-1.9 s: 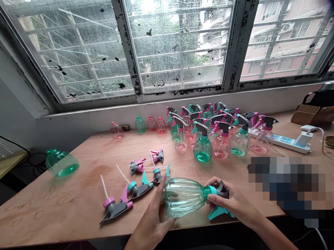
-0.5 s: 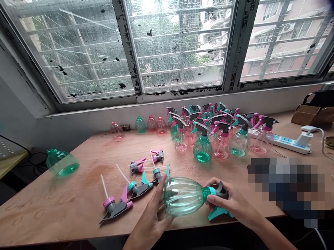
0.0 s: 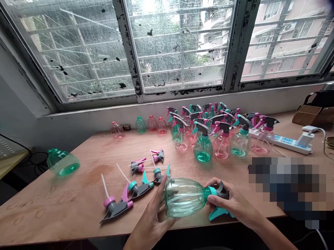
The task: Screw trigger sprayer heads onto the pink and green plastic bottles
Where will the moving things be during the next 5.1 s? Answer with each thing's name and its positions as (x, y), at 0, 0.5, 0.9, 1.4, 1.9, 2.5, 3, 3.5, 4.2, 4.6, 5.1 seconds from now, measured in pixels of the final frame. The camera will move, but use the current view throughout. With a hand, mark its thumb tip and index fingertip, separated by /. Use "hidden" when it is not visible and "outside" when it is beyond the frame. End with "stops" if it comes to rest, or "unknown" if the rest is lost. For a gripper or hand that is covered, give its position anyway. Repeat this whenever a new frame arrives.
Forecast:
left hand: (179, 218)/(164, 176) (179, 218)/(166, 177) (178, 219)/(167, 178) (177, 216)/(168, 178) (178, 219)/(168, 179) (177, 219)/(168, 179) (176, 216)/(168, 179) (175, 213)/(168, 178) (178, 216)/(166, 176) (171, 206)/(166, 178) (179, 221)/(168, 178)
right hand: (206, 197)/(206, 191) (208, 194)/(207, 190) (207, 196)/(207, 193) (208, 196)/(208, 194) (207, 198)/(208, 194) (208, 198)/(209, 196) (207, 199)/(210, 197) (208, 198)/(210, 197) (207, 197)/(208, 197) (207, 198)/(209, 197) (208, 204)/(208, 198)

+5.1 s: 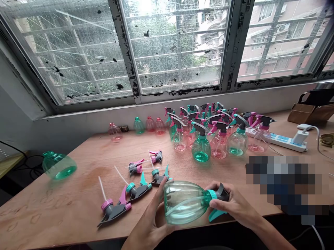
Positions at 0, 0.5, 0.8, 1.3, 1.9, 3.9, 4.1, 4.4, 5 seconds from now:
green spray bottle with teal and grey trigger head: (187, 202) (187, 207) (183, 208) (190, 211) (190, 197) (171, 149) stops
translucent pink plastic bottle: (159, 126) (159, 126) (159, 126) (159, 126) (159, 126) (159, 126) (157, 127) (156, 127) (152, 129)
right hand: (206, 204)/(207, 198) (210, 213)/(204, 195) (208, 219)/(204, 200) (214, 206)/(209, 191) (230, 208)/(208, 189) (144, 137)/(144, 129) (150, 129)/(151, 125) (151, 128)/(152, 124) (146, 129)/(146, 125)

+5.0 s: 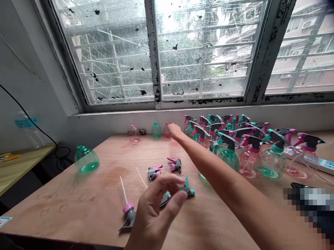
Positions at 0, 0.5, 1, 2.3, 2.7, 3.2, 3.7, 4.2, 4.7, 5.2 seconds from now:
translucent pink plastic bottle: (173, 133) (161, 164) (160, 159) (190, 204) (193, 206) (207, 217) (208, 213) stops
pink and grey trigger sprayer head: (175, 165) (175, 165) (175, 165) (258, 224) (239, 221) (255, 219) (254, 214) (255, 219) stops
left hand: (185, 187)/(184, 184) (170, 173)/(150, 155) (158, 169)/(156, 162) (168, 195)/(174, 183) (174, 192)/(180, 186) (198, 240)/(187, 187) (205, 240)/(187, 184) (205, 247)/(181, 182) (205, 241)/(181, 181) (204, 242)/(180, 181)
right hand: (167, 132)/(167, 129) (165, 152)/(162, 147) (173, 170)/(171, 164) (252, 228)/(248, 223) outside/(225, 202) (242, 217)/(229, 207) (237, 215)/(230, 208) (236, 220)/(234, 217) stops

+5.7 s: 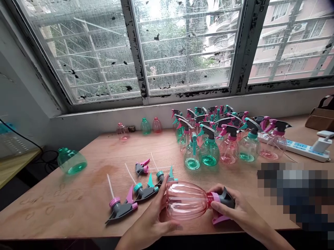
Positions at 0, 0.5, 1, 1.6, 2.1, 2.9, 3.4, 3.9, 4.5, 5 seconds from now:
left hand: (182, 227)/(167, 175) (183, 226)/(170, 174) (181, 223)/(170, 176) (181, 224)/(169, 175) (181, 222)/(168, 176) (181, 226)/(169, 179) (181, 227)/(168, 177) (182, 229)/(168, 176) (180, 226)/(170, 179) (180, 228)/(173, 179)

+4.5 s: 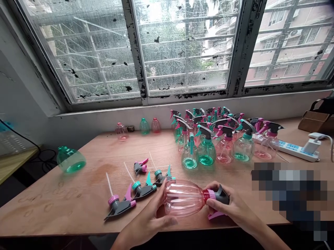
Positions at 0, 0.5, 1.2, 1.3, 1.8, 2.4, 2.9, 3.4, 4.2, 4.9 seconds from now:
left hand: (176, 221)/(168, 178) (176, 223)/(170, 178) (176, 216)/(172, 178) (177, 220)/(172, 178) (176, 216)/(172, 179) (172, 217)/(172, 179) (174, 224)/(169, 179) (174, 224)/(168, 179) (172, 216)/(166, 177) (175, 227)/(165, 177)
right hand: (206, 199)/(206, 197) (206, 199)/(206, 197) (208, 192)/(209, 193) (209, 190)/(210, 192) (208, 193)/(208, 196) (209, 195)/(209, 197) (208, 198)/(208, 196) (207, 200)/(207, 197) (207, 198)/(208, 197) (207, 202)/(207, 197)

